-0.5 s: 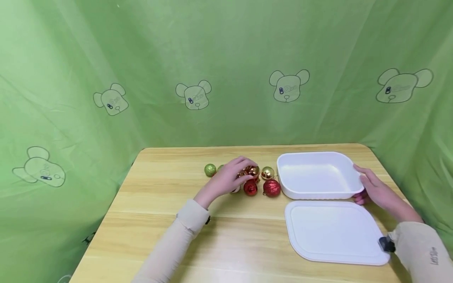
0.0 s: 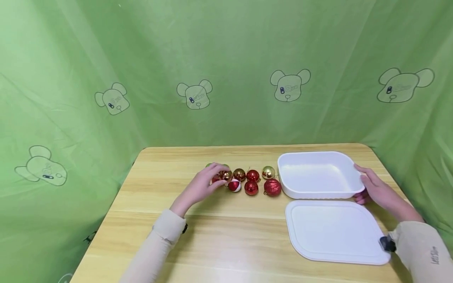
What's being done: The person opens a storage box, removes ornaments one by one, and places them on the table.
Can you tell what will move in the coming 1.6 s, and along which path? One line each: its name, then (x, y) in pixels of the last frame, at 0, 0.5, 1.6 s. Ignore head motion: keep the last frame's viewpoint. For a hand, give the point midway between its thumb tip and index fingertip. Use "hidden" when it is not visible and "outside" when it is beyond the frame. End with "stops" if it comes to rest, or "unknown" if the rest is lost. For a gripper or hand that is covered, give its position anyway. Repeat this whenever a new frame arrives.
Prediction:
shiny bronze ball ornament: (226, 175) (211, 178) (205, 182)
left hand: (239, 175) (226, 177) (220, 181)

